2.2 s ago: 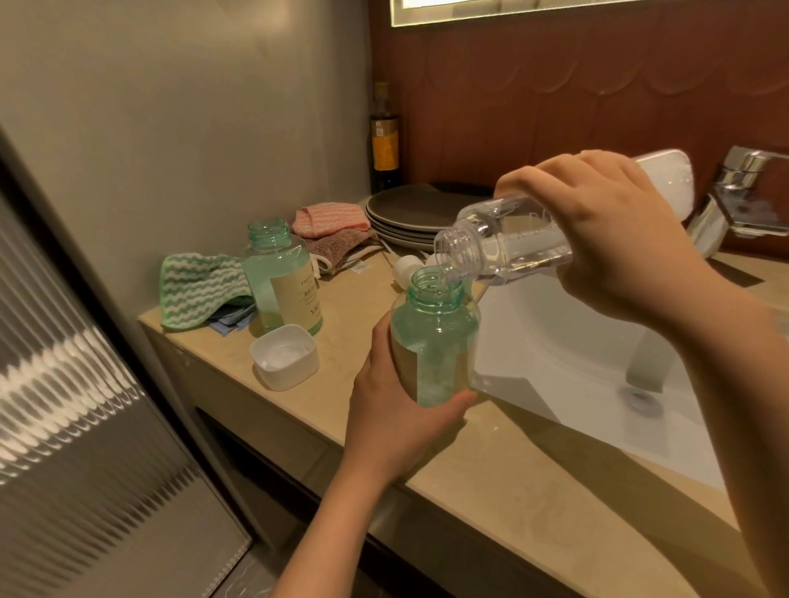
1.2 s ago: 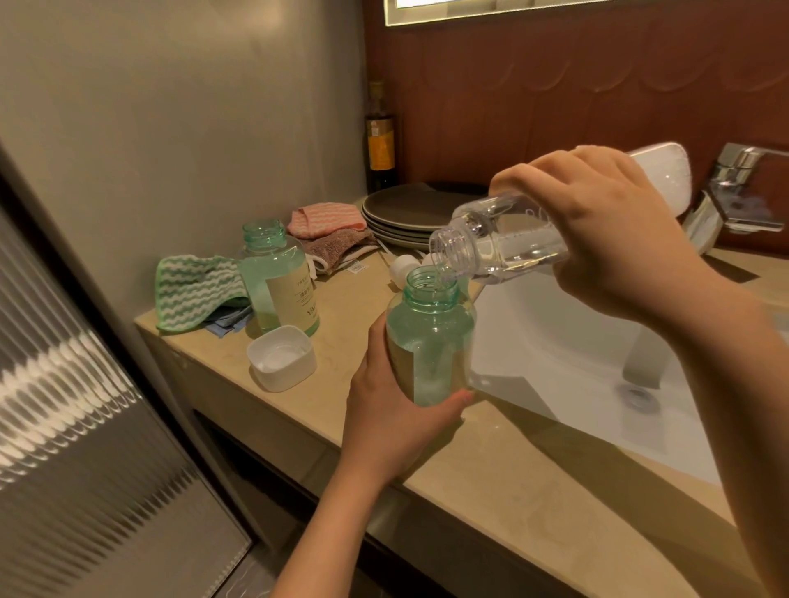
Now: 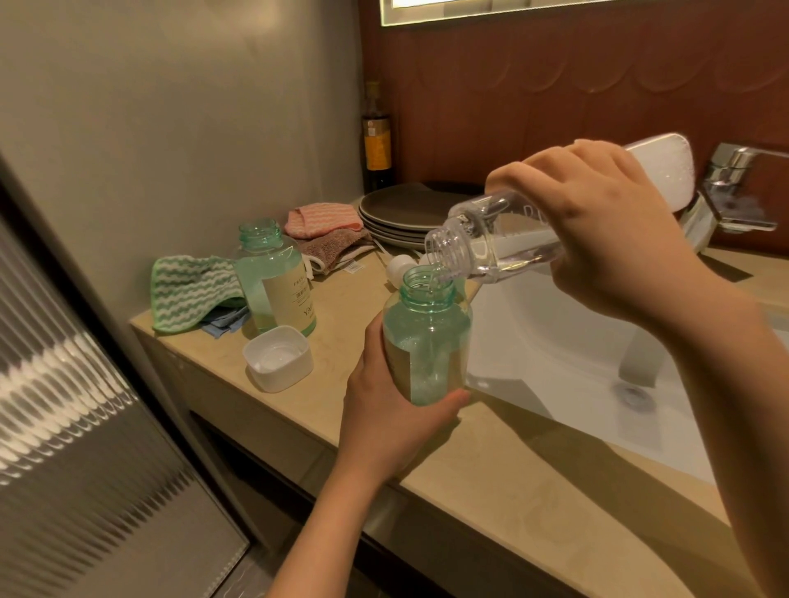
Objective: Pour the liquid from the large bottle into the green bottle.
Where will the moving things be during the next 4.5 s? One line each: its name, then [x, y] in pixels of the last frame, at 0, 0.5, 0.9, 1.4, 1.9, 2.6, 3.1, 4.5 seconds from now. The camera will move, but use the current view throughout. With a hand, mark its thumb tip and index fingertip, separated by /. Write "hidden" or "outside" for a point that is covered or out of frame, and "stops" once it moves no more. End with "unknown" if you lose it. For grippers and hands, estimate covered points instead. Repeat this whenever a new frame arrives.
large clear bottle: [555, 218] [555, 218] [556, 217] [558, 215] [559, 209] [560, 205] [560, 203] [568, 195]
right hand: [564, 232]/[496, 182] [568, 231]/[498, 178] [569, 230]/[500, 180] [570, 227]/[499, 180] [572, 223]/[500, 175] [570, 216]/[502, 173] [569, 211]/[499, 170] [563, 208]/[502, 165]

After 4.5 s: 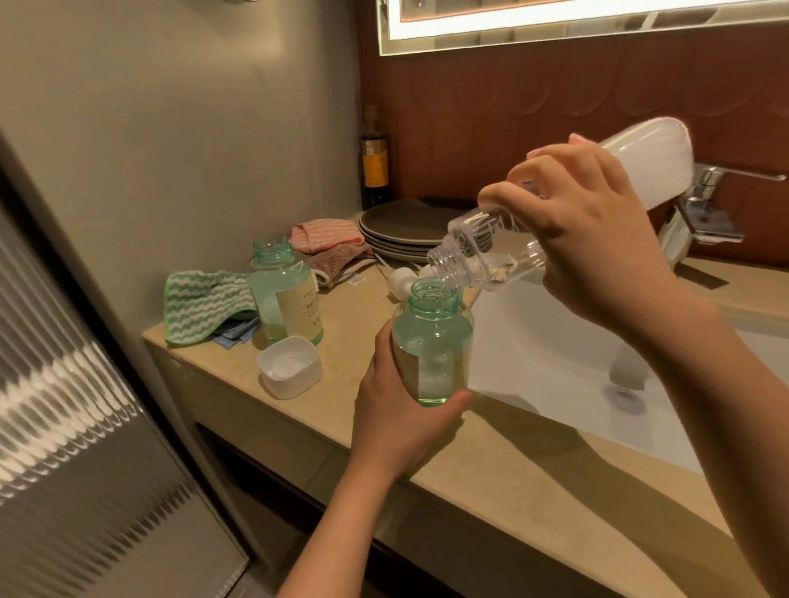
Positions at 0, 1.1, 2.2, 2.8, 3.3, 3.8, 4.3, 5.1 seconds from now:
large clear bottle: [556, 213] [532, 153] [502, 130] [508, 135] [538, 165] [574, 251] [516, 266] [554, 289]
white square cap: [290, 366] [290, 366] [290, 366] [290, 366] [290, 366] [290, 366] [291, 360] [372, 178]
left hand: [476, 399]/[410, 318] [471, 399]/[408, 316] [478, 398]/[406, 320] [472, 399]/[405, 315] [469, 405]/[396, 308] [298, 379]/[328, 372] [317, 372]/[257, 342] [388, 224]/[377, 112]
right hand: [553, 225]/[498, 187] [494, 200]/[448, 181] [485, 192]/[426, 180] [482, 191]/[427, 177] [502, 208]/[461, 186] [547, 272]/[503, 214] [469, 301]/[500, 216] [504, 318]/[509, 229]

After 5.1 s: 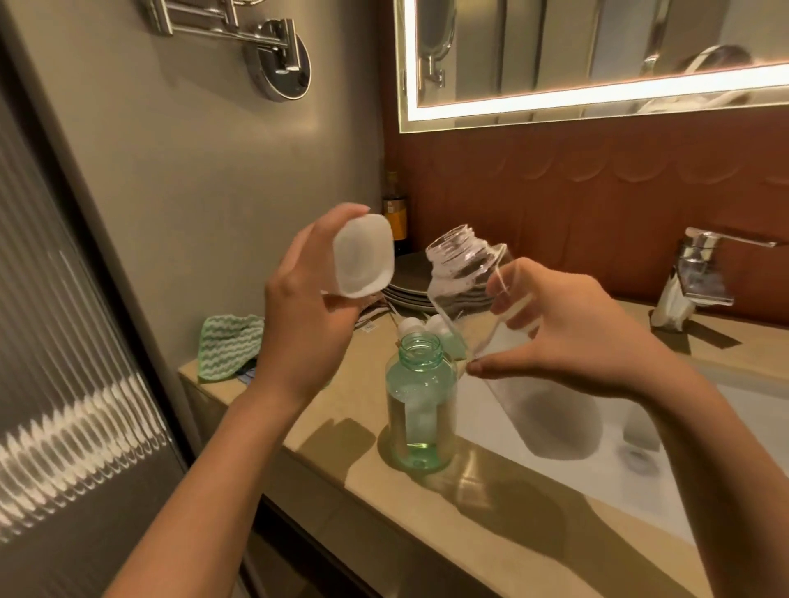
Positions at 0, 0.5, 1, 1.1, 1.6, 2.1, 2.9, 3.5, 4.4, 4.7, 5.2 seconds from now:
large clear bottle: [513, 349] [532, 364] [530, 369] [532, 370] [516, 365] [480, 368] [562, 430] [562, 453] [545, 467] [540, 475] [534, 477]
white square cap: [361, 255] [438, 230] [433, 243] [441, 246] [461, 243] [458, 233] [570, 302] [571, 319] [562, 321] [569, 330] [567, 330]
left hand: [377, 288]/[364, 208] [410, 270]/[474, 206] [405, 282]/[467, 218] [413, 283]/[477, 227] [433, 294]/[485, 172] [505, 343]/[394, 219] [626, 415]/[501, 265] [626, 411]/[503, 285] [602, 426]/[511, 286] [613, 444]/[501, 285] [603, 453]/[510, 294]
right hand: [465, 373]/[480, 294] [468, 387]/[491, 309] [470, 387]/[487, 311] [470, 388]/[489, 313] [470, 377]/[482, 304] [453, 385]/[449, 306] [665, 235]/[569, 181] [547, 283]/[494, 262] [566, 300]/[482, 260] [527, 320]/[504, 275] [538, 327]/[495, 293]

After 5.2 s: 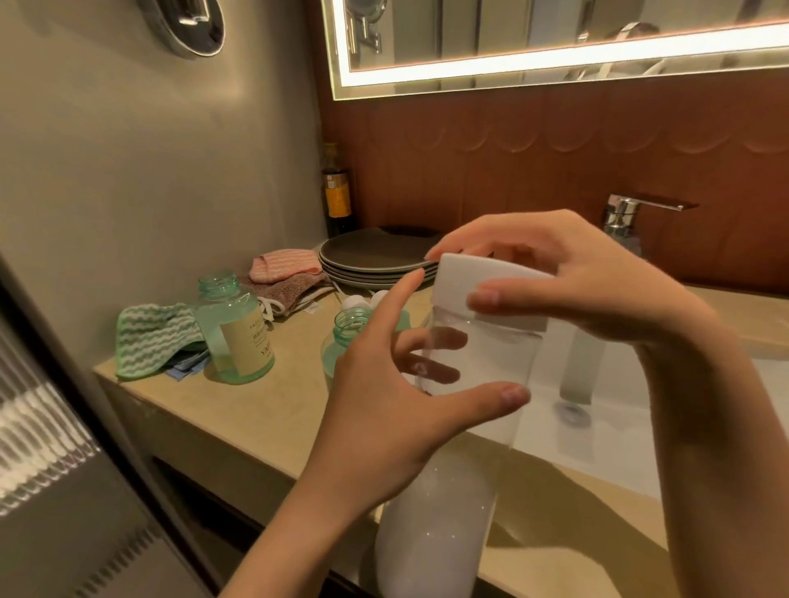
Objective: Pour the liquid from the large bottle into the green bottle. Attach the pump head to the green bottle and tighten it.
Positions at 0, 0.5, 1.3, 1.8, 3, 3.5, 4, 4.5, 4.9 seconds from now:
large clear bottle: [459, 444] [459, 448] [242, 324] [280, 283] [300, 286] [276, 294] stops
green bottle: [335, 361] [335, 361] [335, 361] [335, 361] [335, 361] [335, 361] [351, 392] [353, 379] [355, 372]
white square cap: [488, 292] [493, 297] [226, 164] [281, 195] [294, 226] [282, 226] stops
green and white pump head: [381, 301] [381, 301] [381, 301] [381, 301] [398, 297] [444, 235] [377, 146] [348, 254] [341, 298]
left hand: [524, 412]/[438, 261] [524, 425]/[451, 266] [274, 296]/[223, 161] [316, 250]/[246, 187] [340, 321]/[270, 268] [341, 265]/[318, 220] [411, 354]/[320, 271] [411, 399]/[342, 329] [404, 408]/[339, 334]
right hand: [461, 291]/[422, 259] [460, 277]/[423, 262] [507, 164]/[437, 189] [411, 280]/[405, 278] [405, 310]/[413, 285] [443, 170]/[451, 159] outside/[380, 14] [331, 183]/[345, 164] [334, 234]/[340, 222]

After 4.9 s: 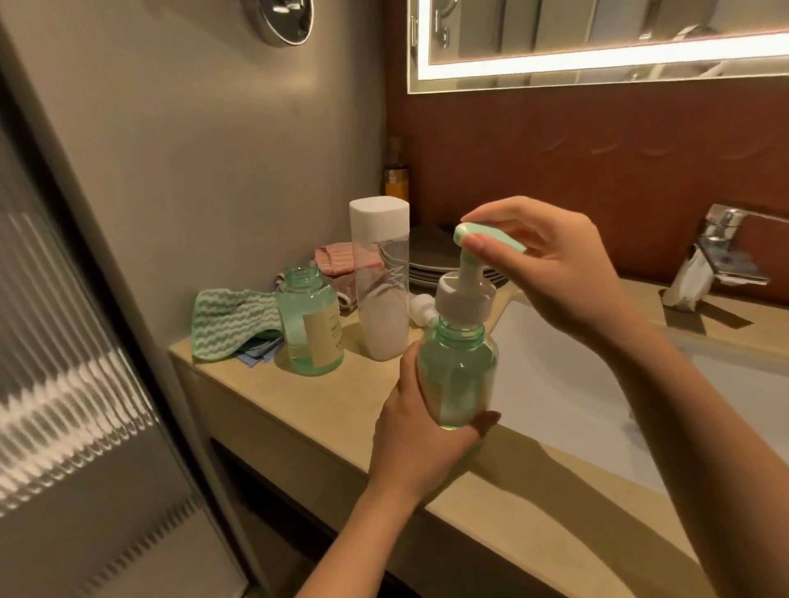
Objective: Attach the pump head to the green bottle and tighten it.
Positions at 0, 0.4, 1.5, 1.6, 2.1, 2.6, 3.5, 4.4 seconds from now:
green and white pump head: [465, 298] [461, 323] [461, 322] [462, 321] [462, 324] [463, 324] [462, 324] [455, 320]
right hand: [463, 229]/[459, 217] [460, 301]/[440, 242] [462, 335]/[431, 287] [460, 340]/[438, 289] [480, 344]/[449, 290] [464, 338]/[440, 282] [462, 345]/[431, 295] [432, 340]/[436, 293]

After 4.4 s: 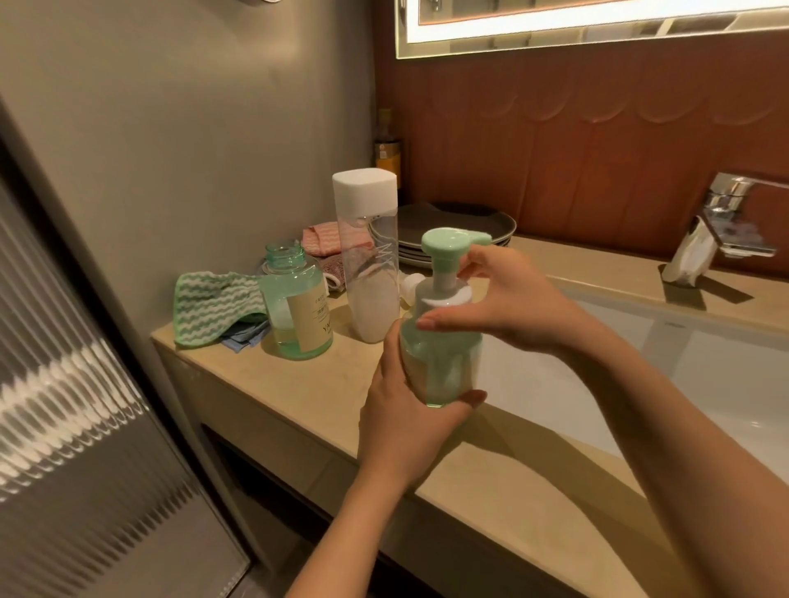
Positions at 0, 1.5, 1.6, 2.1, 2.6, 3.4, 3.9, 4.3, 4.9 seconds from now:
green bottle: [441, 358] [392, 346] [389, 344] [387, 336] [410, 318] [403, 311] stops
green bottle: [295, 305] [295, 305] [295, 305] [295, 305] [295, 305] [295, 305] [295, 306] [317, 334] [420, 374]
green and white pump head: [443, 297] [394, 289] [393, 288] [389, 281] [406, 264] stops
green and white pump head: [411, 287] [411, 287] [411, 287] [420, 284] [597, 267] hidden hidden [434, 226] [619, 151]
left hand: [487, 396]/[408, 310] [442, 364]/[351, 316] [436, 362]/[349, 317] [427, 361]/[347, 309] [431, 345]/[360, 296] [282, 276]/[295, 292] [323, 300]/[257, 269] [345, 331]/[298, 296] [462, 392]/[414, 337]
right hand: [419, 320]/[425, 271] [424, 294]/[436, 276] [421, 310]/[438, 282] [427, 296]/[442, 275] [503, 226]/[514, 200] [454, 191]/[450, 178] [436, 186]/[435, 174] [462, 164]/[460, 154] [703, 82]/[651, 95]

